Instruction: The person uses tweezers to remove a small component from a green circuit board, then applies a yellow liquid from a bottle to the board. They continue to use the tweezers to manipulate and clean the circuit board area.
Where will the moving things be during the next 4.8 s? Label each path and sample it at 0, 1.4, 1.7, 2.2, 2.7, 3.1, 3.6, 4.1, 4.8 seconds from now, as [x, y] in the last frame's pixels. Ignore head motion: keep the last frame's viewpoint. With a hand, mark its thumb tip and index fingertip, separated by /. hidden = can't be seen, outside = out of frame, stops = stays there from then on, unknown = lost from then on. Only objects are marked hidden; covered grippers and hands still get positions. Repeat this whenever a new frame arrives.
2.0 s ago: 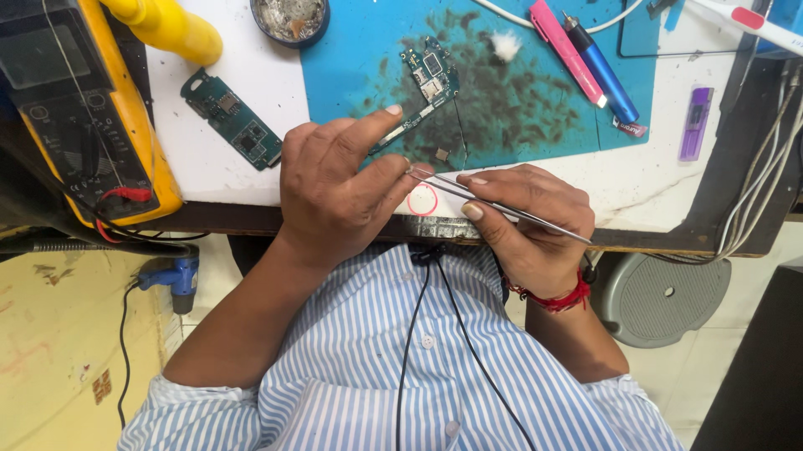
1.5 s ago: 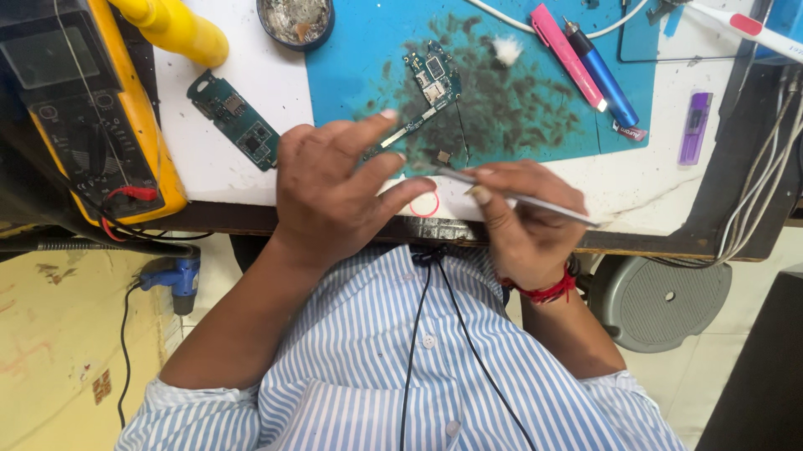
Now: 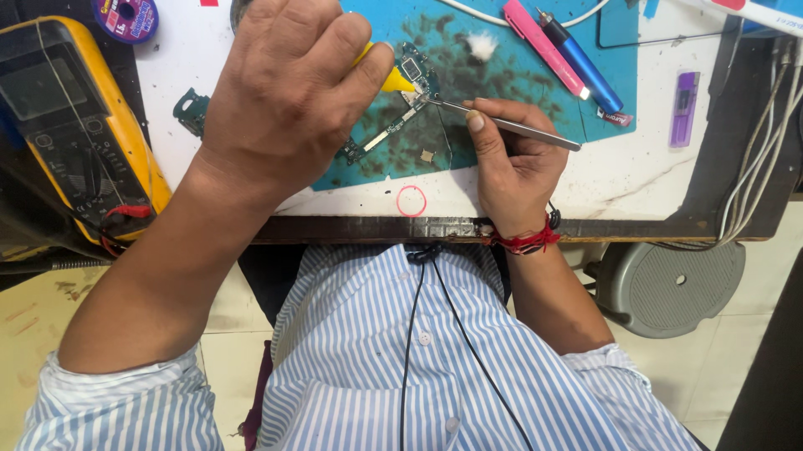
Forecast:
metal tweezers: [508, 125] [483, 140] [475, 159] [476, 155] [482, 142] [478, 136] [489, 143] [473, 133] [467, 132]
yellow squeeze bottle: [366, 69] [151, 27] [146, 40] stops
left hand: [350, 84]/[368, 51] [196, 68]/[108, 18] [327, 129]/[282, 98] [399, 139]/[396, 122] [399, 138]/[398, 121] [399, 140]/[399, 122] [393, 143]/[393, 124] [382, 151]/[401, 117] [390, 150]/[403, 115]
right hand: [475, 120]/[483, 105] [449, 128]/[457, 118] [450, 132]/[456, 127] [453, 133]/[460, 128] [453, 121]/[458, 113] [451, 119]/[456, 111] [459, 123]/[462, 114] [446, 114]/[451, 104] [439, 117]/[441, 107]

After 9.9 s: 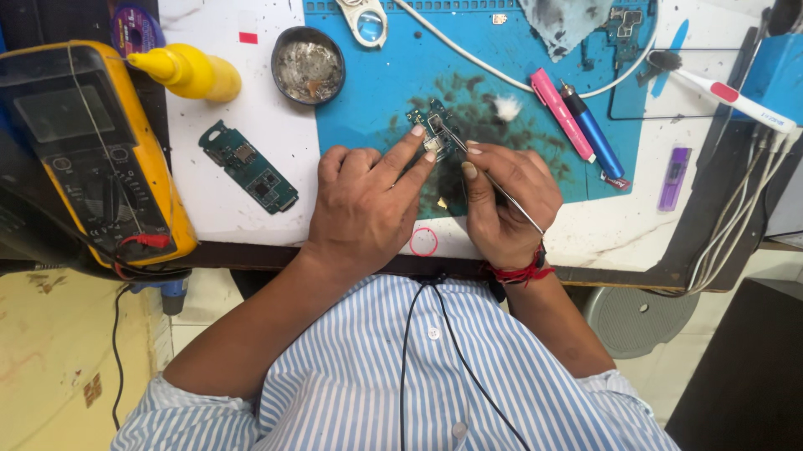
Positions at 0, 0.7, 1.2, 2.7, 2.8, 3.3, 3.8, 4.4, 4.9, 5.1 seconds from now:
metal tweezers: [492, 180] [491, 177] [481, 186] [492, 177] [484, 179] [484, 176] [482, 185] [476, 182] [465, 181] [468, 180]
right hand: [471, 163]/[474, 153] [461, 162]/[465, 152] [457, 164]/[462, 154] [468, 160]/[472, 149] [462, 161]/[467, 151] [458, 157]/[463, 145] [456, 159]/[461, 149] [453, 162]/[456, 152] [443, 164]/[442, 150] [442, 162]/[441, 150]

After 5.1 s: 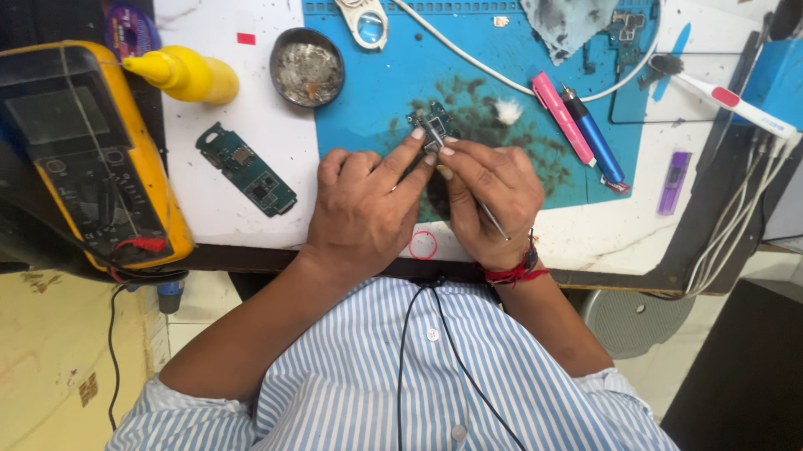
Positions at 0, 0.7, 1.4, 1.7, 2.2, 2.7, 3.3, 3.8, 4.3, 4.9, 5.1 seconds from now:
metal tweezers: [468, 183] [472, 181] [483, 195] [510, 171] [480, 182] [474, 189] [444, 199] [538, 161] [520, 198] [497, 195] [499, 195]
L-shaped green circuit board: [432, 134] [432, 134] [432, 134] [432, 134] [432, 134] [432, 134] [432, 134] [432, 134] [415, 169] [420, 163] [420, 161]
left hand: [414, 186]/[425, 159] [414, 187]/[426, 158] [413, 190]/[426, 158] [414, 187]/[427, 157] [410, 187]/[426, 155] [412, 185]/[425, 156] [414, 187]/[422, 159] [428, 186]/[411, 127] [422, 206]/[420, 138] [431, 191]/[416, 144] [431, 192]/[415, 144]
right hand: [442, 165]/[441, 153] [449, 164]/[449, 151] [459, 168]/[464, 160] [484, 159]/[490, 142] [453, 164]/[458, 154] [450, 170]/[451, 155] [436, 188]/[430, 166] [520, 162]/[537, 139] [498, 198]/[505, 181] [472, 193]/[479, 180] [474, 192]/[482, 180]

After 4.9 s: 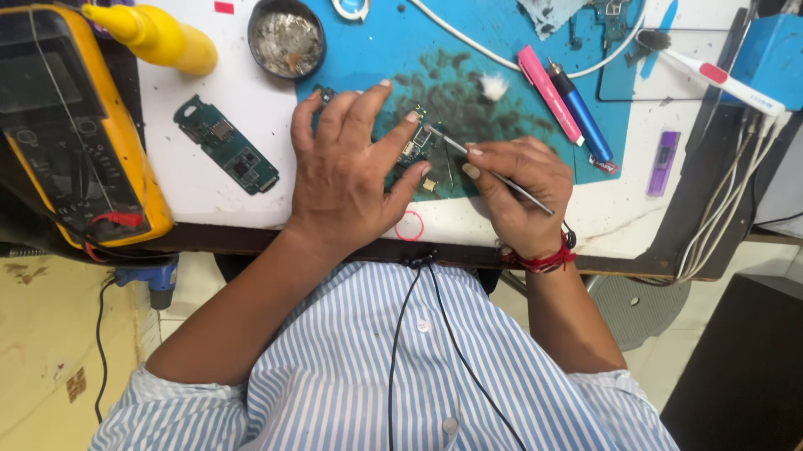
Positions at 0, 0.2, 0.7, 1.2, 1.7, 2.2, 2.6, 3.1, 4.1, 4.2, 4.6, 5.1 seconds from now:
metal tweezers: [492, 170] [494, 170] [496, 168] [497, 172] [499, 170] [493, 182] [480, 197] [482, 193] [484, 187] [482, 188] [473, 205] [471, 211]
left hand: [425, 168]/[408, 118] [425, 168]/[408, 118] [426, 164]/[409, 115] [429, 164]/[411, 116] [428, 166]/[410, 117] [429, 167]/[410, 118] [423, 176]/[408, 115] [417, 175]/[408, 117] [417, 171]/[411, 119] [416, 171]/[410, 119] [411, 175]/[409, 119] [403, 176]/[409, 121]
right hand: [466, 169]/[473, 155] [469, 169]/[476, 154] [471, 167]/[478, 152] [473, 169]/[480, 156] [478, 164]/[483, 154] [474, 176]/[476, 168] [466, 188]/[465, 179] [470, 187]/[468, 180] [468, 179]/[469, 170] [467, 175]/[469, 166] [464, 194]/[458, 184] [463, 199]/[459, 188]

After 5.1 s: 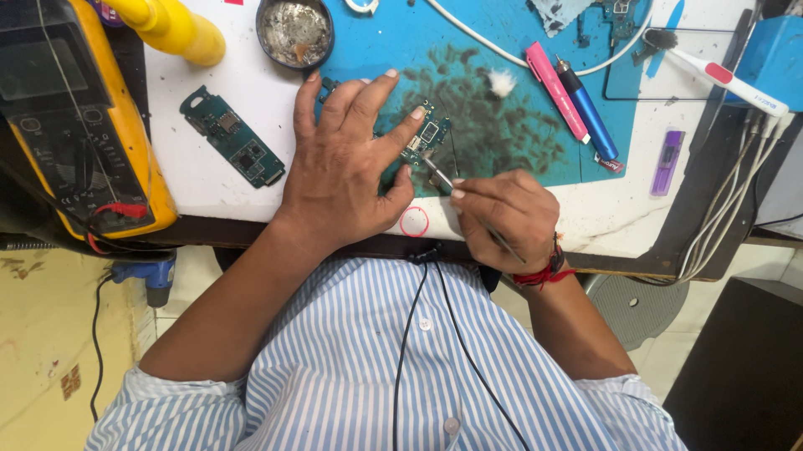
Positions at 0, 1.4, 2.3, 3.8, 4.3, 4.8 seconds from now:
metal tweezers: [476, 210] [497, 184] [469, 201] [456, 208] [458, 209] [469, 208]
left hand: [407, 174]/[415, 118] [414, 161]/[406, 113] [420, 163]/[418, 140] [419, 159]/[418, 114] [421, 157]/[418, 116] [420, 159]/[414, 119]
right hand: [467, 199]/[464, 188] [483, 181]/[487, 167] [458, 197]/[462, 185] [446, 201]/[445, 192] [450, 198]/[450, 188] [455, 195]/[460, 190]

